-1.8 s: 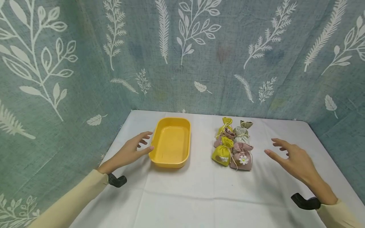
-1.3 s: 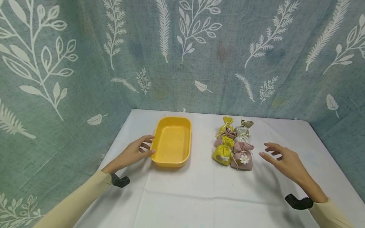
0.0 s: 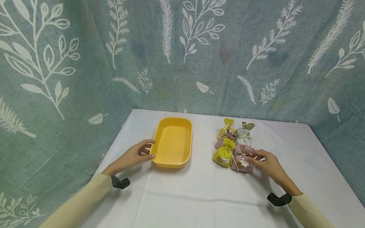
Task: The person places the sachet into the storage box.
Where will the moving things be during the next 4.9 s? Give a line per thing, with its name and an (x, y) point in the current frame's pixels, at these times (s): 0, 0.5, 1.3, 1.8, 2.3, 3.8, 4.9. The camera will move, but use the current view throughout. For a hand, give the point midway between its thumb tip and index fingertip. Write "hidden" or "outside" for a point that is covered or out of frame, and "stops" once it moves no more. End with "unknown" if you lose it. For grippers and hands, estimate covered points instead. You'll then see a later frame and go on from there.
pink sachet with white flower: (244, 160) (243, 162) (247, 160) (247, 152) (239, 145) (199, 129) (180, 125)
right hand: (239, 154) (239, 160) (242, 156) (243, 149) (234, 142) (193, 125) (175, 122)

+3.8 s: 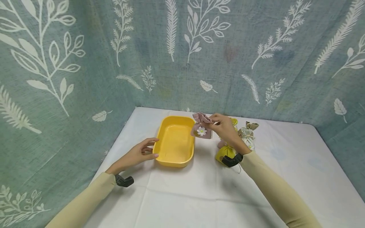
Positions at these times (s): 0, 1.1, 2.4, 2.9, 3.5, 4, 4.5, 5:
pink sachet with white flower: (202, 128) (180, 124) (185, 124) stops
right hand: (196, 124) (178, 121) (190, 118) (209, 123) (226, 137) (233, 145) (227, 151) (222, 152)

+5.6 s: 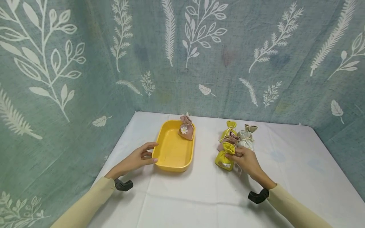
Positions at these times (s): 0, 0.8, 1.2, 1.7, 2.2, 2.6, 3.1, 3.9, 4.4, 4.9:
yellow drawstring sachet: (225, 158) (224, 150) (219, 147) (210, 141) (199, 137) (189, 133) (176, 132) (170, 128) stops
right hand: (226, 156) (223, 152) (220, 148) (211, 141) (200, 137) (185, 133) (175, 132) (167, 127) (173, 124) (195, 123)

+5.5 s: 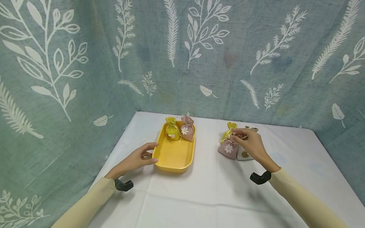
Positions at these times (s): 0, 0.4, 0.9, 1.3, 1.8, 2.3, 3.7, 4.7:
pale grey sachet with flower: (245, 153) (245, 153) (245, 148) (247, 150) (247, 152) (246, 150) (219, 143) (191, 135)
right hand: (225, 134) (237, 138) (241, 142) (239, 146) (242, 151) (240, 148) (214, 141) (185, 133)

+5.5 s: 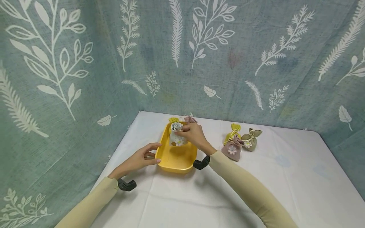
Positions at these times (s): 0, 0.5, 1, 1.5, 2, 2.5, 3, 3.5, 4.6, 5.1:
right hand: (173, 135) (170, 135) (168, 135) (188, 132) (207, 135) (225, 138) (234, 140) (233, 144) (228, 146) (228, 145)

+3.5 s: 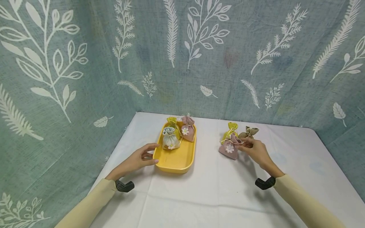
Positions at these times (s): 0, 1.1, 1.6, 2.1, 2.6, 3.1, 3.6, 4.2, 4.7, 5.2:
pink sachet with white flower: (230, 148) (229, 149) (229, 148) (224, 144) (217, 141) (207, 136) (195, 135) (187, 134) (187, 140) (187, 140)
right hand: (231, 142) (226, 144) (226, 144) (220, 141) (213, 139) (204, 136) (192, 133) (181, 131) (181, 134) (195, 131)

